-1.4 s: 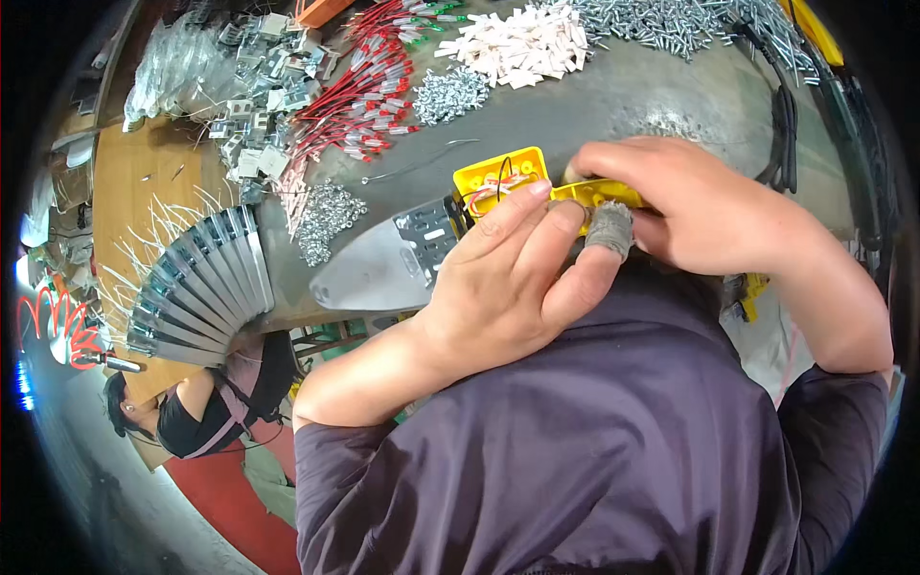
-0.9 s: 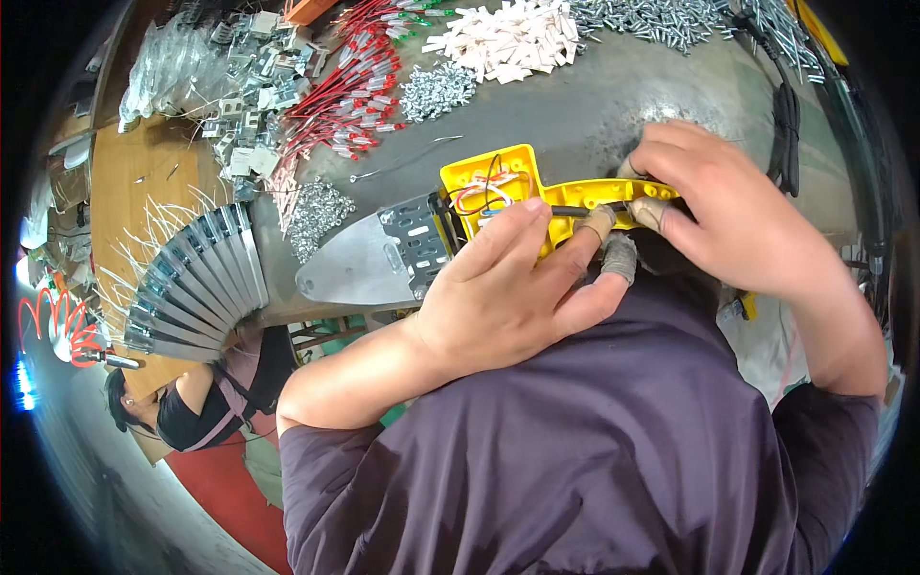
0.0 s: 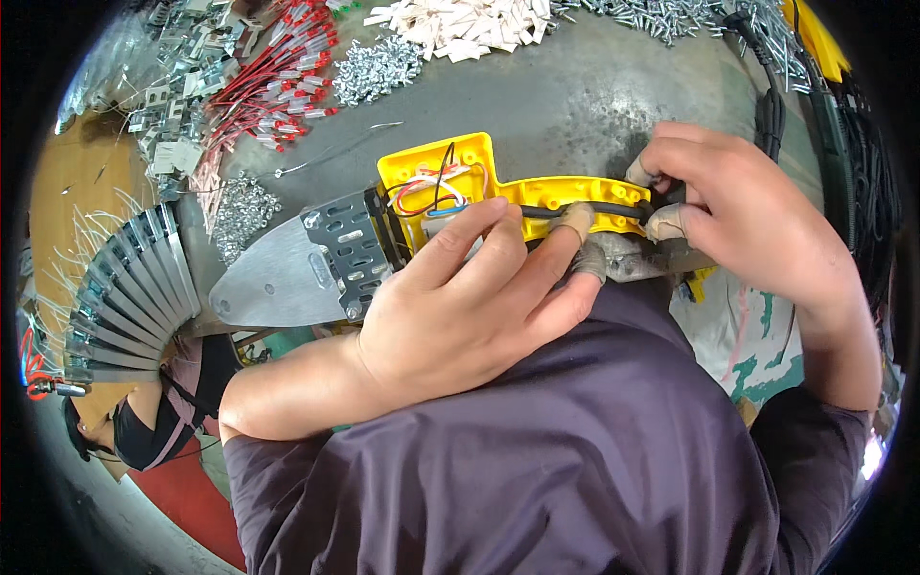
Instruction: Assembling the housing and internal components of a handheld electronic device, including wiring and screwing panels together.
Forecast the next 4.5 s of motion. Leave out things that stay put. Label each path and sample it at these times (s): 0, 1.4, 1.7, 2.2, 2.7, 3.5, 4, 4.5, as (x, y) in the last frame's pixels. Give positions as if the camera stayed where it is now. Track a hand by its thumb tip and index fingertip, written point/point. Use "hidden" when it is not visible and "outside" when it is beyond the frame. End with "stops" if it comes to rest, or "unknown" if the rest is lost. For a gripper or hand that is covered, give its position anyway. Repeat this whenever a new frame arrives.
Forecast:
yellow tool body with metal heating plate and cord: (391, 230) (436, 219) (447, 210) stops
left hand: (536, 291)/(563, 278) (562, 306)/(574, 264) (562, 305)/(576, 265) (568, 304)/(586, 258) (573, 300)/(587, 259) (571, 302)/(586, 261) (563, 304)/(587, 258) (544, 312)/(572, 264)
right hand: (690, 199)/(669, 172) (542, 289)/(536, 205) (530, 283)/(527, 196) (545, 231)/(540, 145) (497, 251)/(457, 155) (507, 254)/(460, 116) (497, 252)/(426, 160) (486, 296)/(410, 198)

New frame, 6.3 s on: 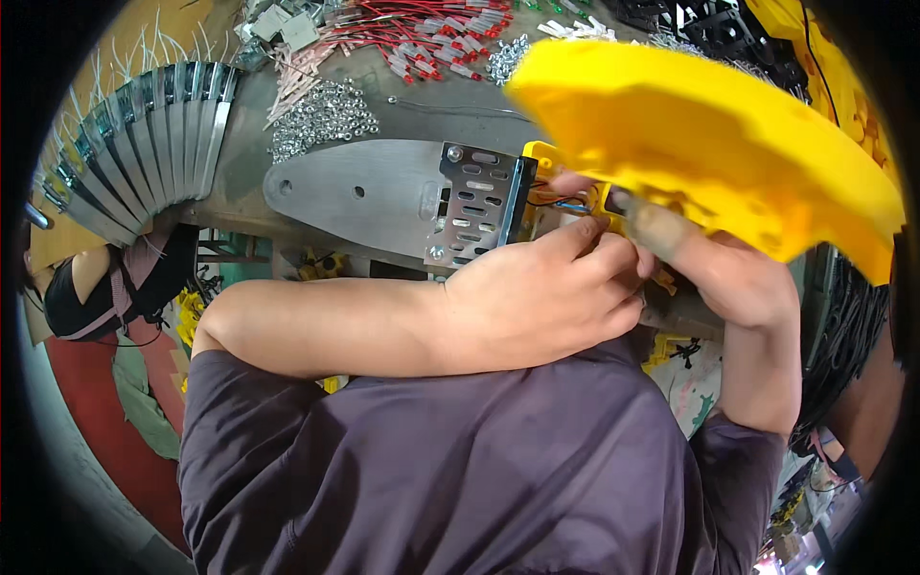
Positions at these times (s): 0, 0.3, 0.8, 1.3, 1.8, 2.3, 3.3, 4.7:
yellow tool body with metal heating plate and cord: (517, 204) (472, 155) (542, 197) (527, 200) (511, 204) (519, 232) (518, 257) (515, 264)
yellow plastic housing cover: (697, 151) (608, 264) (711, 100) (851, 238) (793, 338) (623, 270) (595, 240) (590, 233)
left hand: (590, 313)/(620, 289) (603, 311)/(634, 279) (598, 314)/(621, 286) (593, 319)/(621, 294) (596, 314)/(619, 296) (545, 196)/(553, 103) (543, 246)/(548, 116) (533, 293)/(559, 140)
right hand: (652, 207)/(618, 183) (593, 253)/(581, 191) (646, 151)/(617, 156) (824, 272)/(768, 192) (751, 325)/(751, 248) (633, 283)/(666, 222) (620, 272)/(643, 213) (602, 282)/(638, 217)

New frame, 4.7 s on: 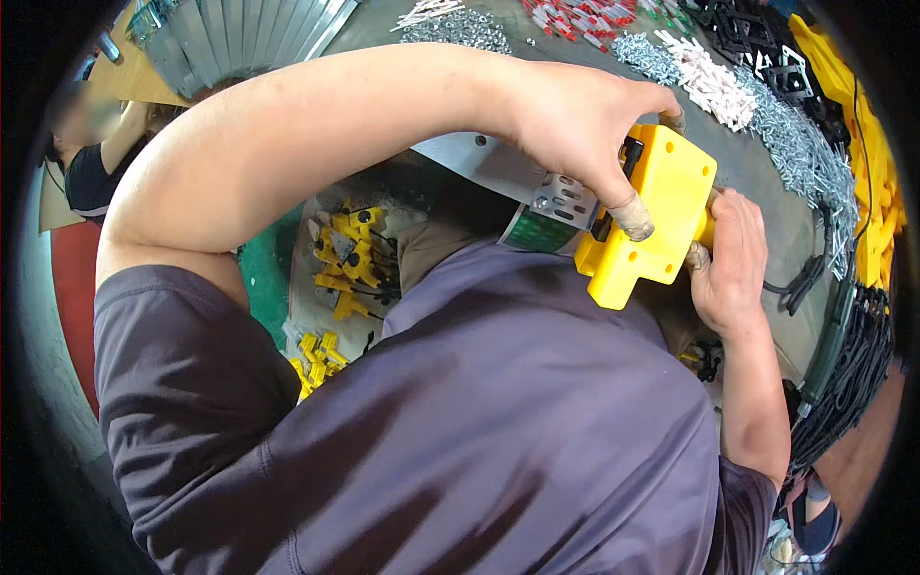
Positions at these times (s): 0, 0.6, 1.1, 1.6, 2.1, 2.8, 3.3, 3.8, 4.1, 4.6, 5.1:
yellow tool body with metal heating plate and cord: (592, 218) (595, 221) (597, 232) (608, 169) (653, 231) (662, 199) (690, 200) (696, 189) stops
yellow plastic housing cover: (661, 208) (660, 211) (658, 216) (655, 203) (703, 231) (707, 215) (734, 215) stops
short silver screw: hidden hidden hidden hidden hidden hidden hidden hidden hidden (768, 183) (764, 232)
left hand: (625, 225)/(658, 116) (635, 219)/(653, 117) (625, 215)/(652, 116) (617, 200)/(656, 109) (686, 208)/(700, 138) (690, 179)/(695, 125) (713, 174)/(717, 145) (773, 169)/(793, 168) (768, 164)/(789, 166) (743, 142)/(772, 117) (714, 154)/(752, 131)
right hand: (673, 244)/(709, 196) (672, 245)/(705, 202) (668, 243)/(679, 197) (654, 231)/(681, 202) (695, 263)/(719, 229) (708, 248)/(726, 217) (795, 202)/(801, 176) (808, 219)/(814, 194) (796, 215)/(801, 195) (781, 209)/(782, 177) (772, 243)/(776, 215)

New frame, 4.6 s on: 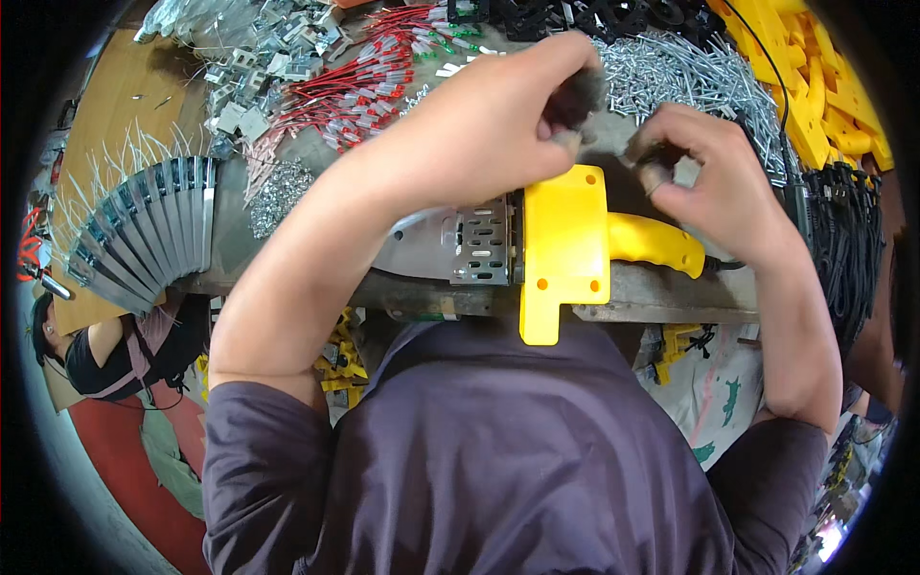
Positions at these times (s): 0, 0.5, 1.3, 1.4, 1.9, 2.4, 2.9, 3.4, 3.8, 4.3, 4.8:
short silver screw: (627, 158) (630, 228) (690, 240) stops
short silver screw: hidden hidden hidden (729, 242) (691, 267) stops
long silver screw: hidden hidden hidden hidden hidden hidden hidden hidden hidden (650, 145) (601, 181)
left hand: (563, 141)/(586, 86) (536, 178)/(562, 126) (667, 138)/(687, 116) (675, 140)/(696, 118) (672, 104)/(681, 81) (531, 255)/(556, 211) (523, 293)/(545, 257) (539, 305)/(555, 262) (545, 276)/(564, 233) (625, 171)/(629, 107) (614, 154)/(642, 90)
right hand: (658, 175)/(641, 141) (649, 232)/(639, 200) (723, 246)/(719, 224) (723, 254)/(728, 225) (685, 276)/(703, 232) (682, 140)/(669, 108) (632, 305)/(602, 246) (743, 131)/(740, 103) (730, 75)/(726, 52) (667, 150)/(665, 114) (773, 143)/(776, 118)

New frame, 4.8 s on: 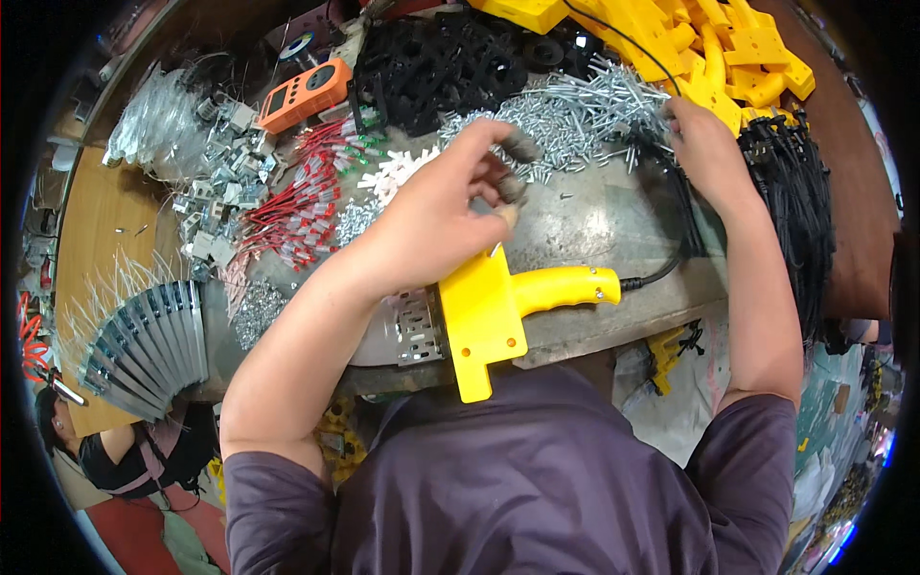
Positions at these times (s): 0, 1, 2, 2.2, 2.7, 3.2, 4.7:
yellow tool body with metal heating plate and cord: (434, 323) (436, 318) (433, 353) (437, 354) (436, 359) (437, 359) (434, 344)
yellow plastic housing cover: (483, 308) (484, 308) (482, 316) (482, 319) (481, 326) (481, 329) (478, 312)
dark green electric screwdriver: (737, 236) (737, 236) (737, 236) (737, 236) (737, 236) (732, 189) (692, 321)
long silver screw: (497, 247) hidden (530, 267) (530, 267) (533, 270) (500, 256) (500, 256)
long silver screw: hidden (583, 288) (530, 343) (536, 340) (547, 332) hidden hidden
left hand: (508, 216)/(518, 149) (547, 252)/(587, 222) (457, 338)/(446, 235) (461, 341)/(453, 232) (468, 338)/(468, 236) (481, 324)/(465, 233) (464, 302)/(439, 224)
right hand: (676, 132)/(673, 107) (620, 290)/(614, 277) (560, 349)/(540, 327) (574, 324)/(567, 275) (562, 308)/(565, 265) (738, 214)/(747, 193) (715, 391)/(710, 300)

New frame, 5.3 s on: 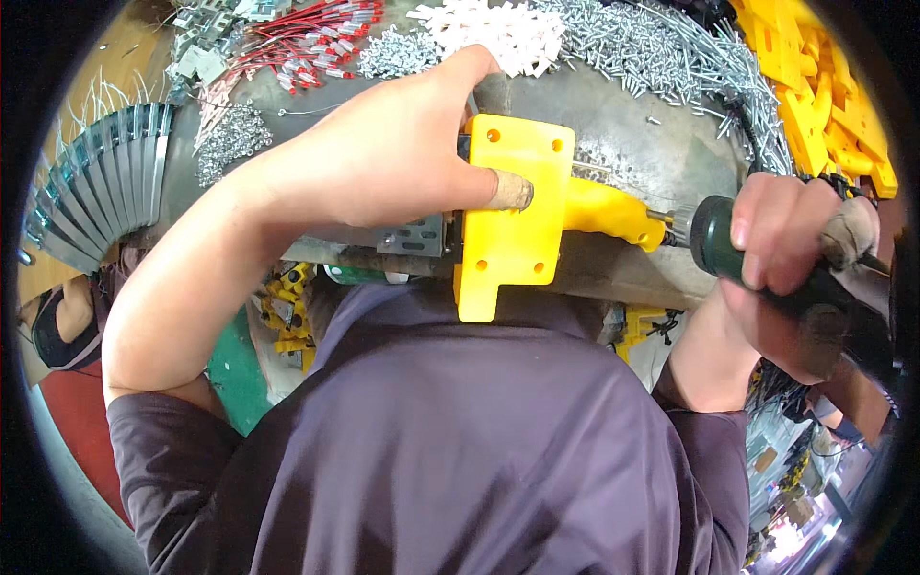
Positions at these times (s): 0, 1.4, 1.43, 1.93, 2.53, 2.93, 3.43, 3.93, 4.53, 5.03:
yellow tool body with metal heating plate and cord: (448, 230) (493, 172) (492, 171) (451, 157) (449, 171) (466, 160) (564, 243) (540, 242) (513, 274) (503, 296)
yellow plastic housing cover: (517, 203) (548, 166) (548, 164) (527, 156) (520, 168) (543, 153) (553, 178) (540, 178) (506, 223) (499, 237)
dark green electric screwdriver: (798, 280) (733, 397) (750, 404) (787, 203) (777, 261) hidden hidden hidden hidden hidden
left hand: (487, 187)/(490, 95) (531, 156)/(503, 77) (528, 155)/(500, 77) (504, 106)/(517, 109) (512, 119)/(515, 108) (520, 75)/(514, 80) (468, 218)/(504, 108) (462, 213)/(543, 116) (481, 276)/(493, 131) (476, 282)/(479, 167)
right hand: (759, 307)/(813, 261) (809, 511)/(808, 374) (827, 500)/(819, 374) (785, 228)/(810, 217) (586, 210)/(612, 119) (603, 178)/(631, 91) (610, 186)/(621, 107) (603, 199)/(625, 122) (574, 230)/(592, 203) (577, 260)/(598, 201)

